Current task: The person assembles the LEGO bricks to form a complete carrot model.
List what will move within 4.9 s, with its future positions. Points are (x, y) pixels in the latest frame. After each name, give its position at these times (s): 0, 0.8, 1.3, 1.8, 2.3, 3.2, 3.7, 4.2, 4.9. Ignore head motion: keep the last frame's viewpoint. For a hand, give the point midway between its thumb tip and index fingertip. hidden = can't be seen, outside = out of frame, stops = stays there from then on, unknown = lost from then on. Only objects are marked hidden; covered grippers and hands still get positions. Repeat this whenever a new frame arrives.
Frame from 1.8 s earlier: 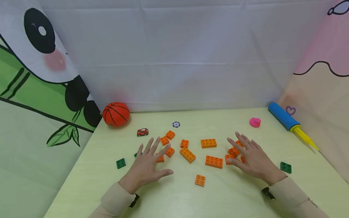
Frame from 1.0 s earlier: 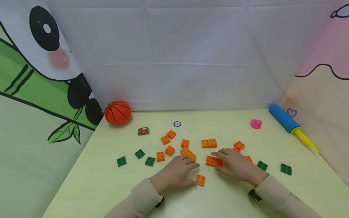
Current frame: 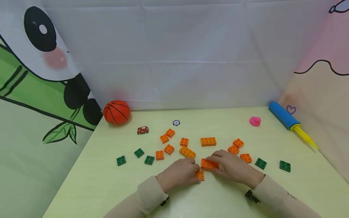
long orange brick: (209, 165) (199, 175) stops
long yellow-orange brick: (208, 142) (208, 142) (208, 142) (208, 142) (208, 142) (208, 142) (211, 145) (214, 169) (211, 173)
right hand: (204, 165) (194, 175) (194, 175) (193, 176) (194, 176) (202, 142) (204, 146) (207, 169) (203, 174)

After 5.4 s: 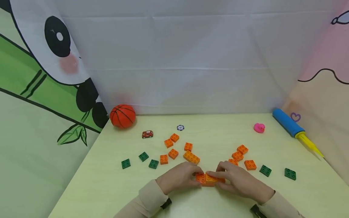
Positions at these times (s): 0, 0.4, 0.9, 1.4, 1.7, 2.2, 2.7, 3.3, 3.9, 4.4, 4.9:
long yellow-orange brick: (191, 158) (194, 159) (191, 163) (188, 169) (192, 177) (196, 176) stops
small orange square brick: (250, 165) (250, 165) (250, 165) (250, 165) (250, 165) (250, 165) (250, 165) (250, 165) (250, 165) (242, 166) (222, 176)
left hand: (197, 180) (193, 164) (189, 164) (190, 170) (194, 178) (197, 176) stops
right hand: (206, 178) (207, 179) (206, 178) (206, 178) (205, 179) (205, 178) (205, 178) (230, 166) (241, 168) (235, 168) (215, 176)

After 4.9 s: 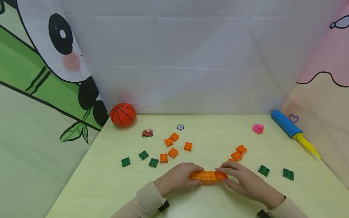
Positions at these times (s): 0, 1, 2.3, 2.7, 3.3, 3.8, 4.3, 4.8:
small orange square brick: (232, 161) (232, 161) (233, 165) (228, 162) (210, 173) stops
left hand: (198, 176) (198, 176) (198, 176) (198, 177) (198, 177) (198, 177) (198, 178) (175, 158)
right hand: (214, 175) (211, 173) (224, 166) (217, 163) (201, 173) stops

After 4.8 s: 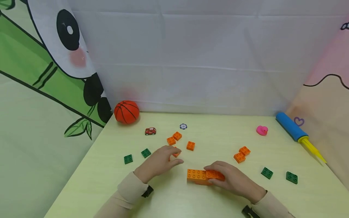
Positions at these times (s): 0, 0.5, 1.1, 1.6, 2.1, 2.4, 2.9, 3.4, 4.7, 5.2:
small orange square brick: (166, 156) (167, 156) (194, 167) (201, 172) stops
small orange square brick: (177, 154) (177, 154) (177, 154) (177, 154) (177, 154) (177, 154) (176, 152) (178, 158) (192, 170) (191, 171)
left hand: (178, 157) (164, 157) (192, 167) (199, 172) (200, 173) (199, 171) (175, 152) (178, 156) (192, 169) (192, 171)
right hand: (200, 174) (201, 175) (200, 174) (204, 173) (205, 173) (205, 173) (213, 172) (212, 173) (212, 173) (232, 156)

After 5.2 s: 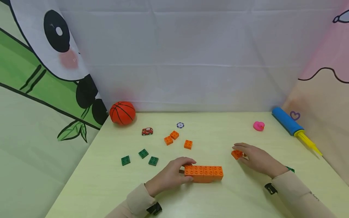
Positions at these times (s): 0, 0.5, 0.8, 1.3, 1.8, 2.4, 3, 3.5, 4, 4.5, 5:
small orange square brick: (237, 154) (236, 156) (236, 156) (217, 166) (215, 168) stops
small orange square brick: (188, 144) (188, 144) (188, 144) (188, 144) (188, 144) (188, 144) (188, 144) (188, 144) (188, 147) (197, 161) (203, 167)
left hand: (190, 170) (190, 170) (190, 170) (190, 169) (190, 169) (190, 170) (189, 165) (186, 142) (186, 145) (196, 159) (202, 166)
right hand: (229, 154) (229, 158) (227, 156) (209, 165) (206, 168) (205, 168) (207, 169) stops

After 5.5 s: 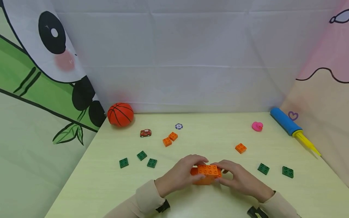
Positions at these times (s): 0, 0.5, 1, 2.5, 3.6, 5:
small orange square brick: (167, 142) (167, 142) (167, 142) (192, 170) stops
small orange square brick: (240, 148) (240, 148) (240, 148) (240, 148) (240, 148) (211, 165)
left hand: (201, 168) (198, 158) (165, 136) (188, 167) (190, 168) (192, 168)
right hand: (207, 172) (206, 172) (206, 172) (206, 172) (209, 169) (203, 165)

